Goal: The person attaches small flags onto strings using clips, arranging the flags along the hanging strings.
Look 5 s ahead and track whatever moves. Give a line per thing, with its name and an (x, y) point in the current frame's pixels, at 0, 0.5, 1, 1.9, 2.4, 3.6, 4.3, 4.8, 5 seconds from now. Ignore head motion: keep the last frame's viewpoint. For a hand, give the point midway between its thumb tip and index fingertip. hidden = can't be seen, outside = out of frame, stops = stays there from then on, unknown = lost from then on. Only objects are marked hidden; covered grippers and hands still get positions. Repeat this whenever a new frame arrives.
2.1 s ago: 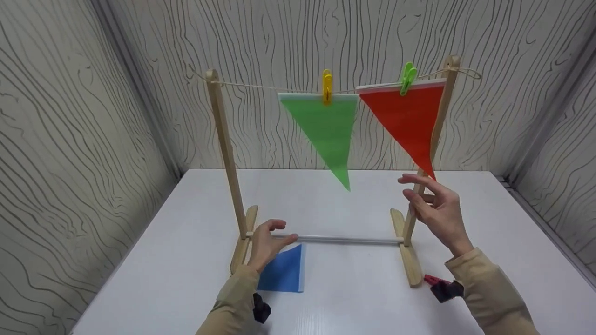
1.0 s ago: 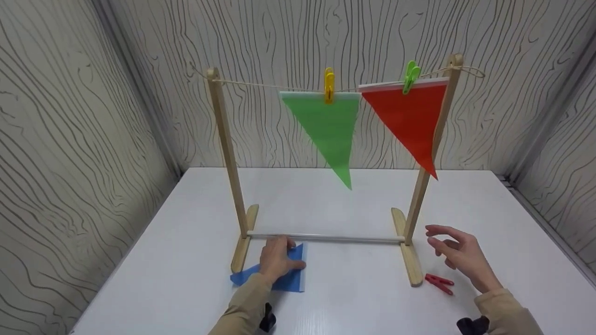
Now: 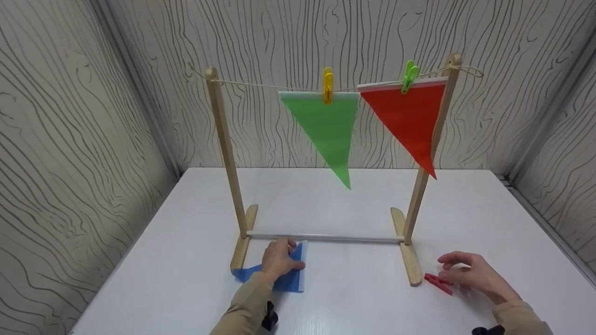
blue triangular flag: (282, 272) (282, 270) (281, 265) (279, 253) (276, 244) (278, 218) (277, 202) stops
red clothespin: (439, 282) (438, 281) (438, 281) (435, 265) (430, 249) (411, 235) (405, 221) (397, 212) (398, 201)
left hand: (307, 264) (306, 262) (302, 253) (297, 240) (290, 229) (272, 203) (265, 195) stops
right hand: (444, 274) (443, 288) (444, 292) (440, 275) (435, 260) (419, 245) (412, 231) (406, 223) (407, 214)

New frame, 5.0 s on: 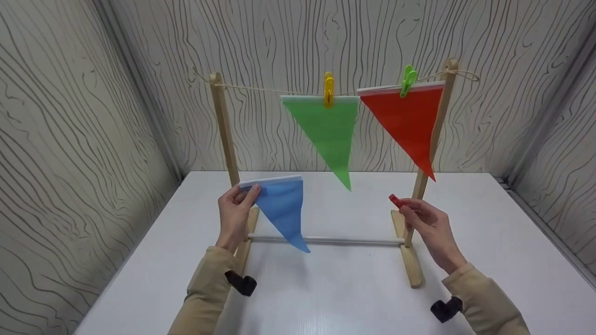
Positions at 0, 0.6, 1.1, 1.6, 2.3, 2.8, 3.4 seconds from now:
blue triangular flag: (282, 205) (279, 183) (278, 174) (273, 164) (262, 149) (256, 141) (253, 130)
red clothespin: (398, 203) (391, 186) (371, 161) (360, 136) (338, 112) (314, 102) (283, 88)
left hand: (266, 192) (255, 179) (253, 169) (247, 157) (235, 142) (228, 130) (224, 120)
right hand: (407, 216) (401, 195) (392, 170) (384, 138) (361, 112) (332, 101) (297, 86)

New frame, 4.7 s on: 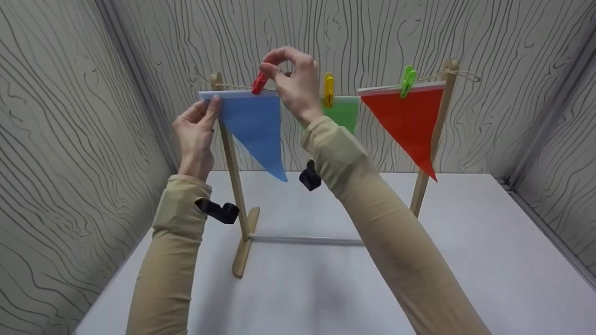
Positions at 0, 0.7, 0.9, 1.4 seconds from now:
right hand: (268, 75) (258, 82) stops

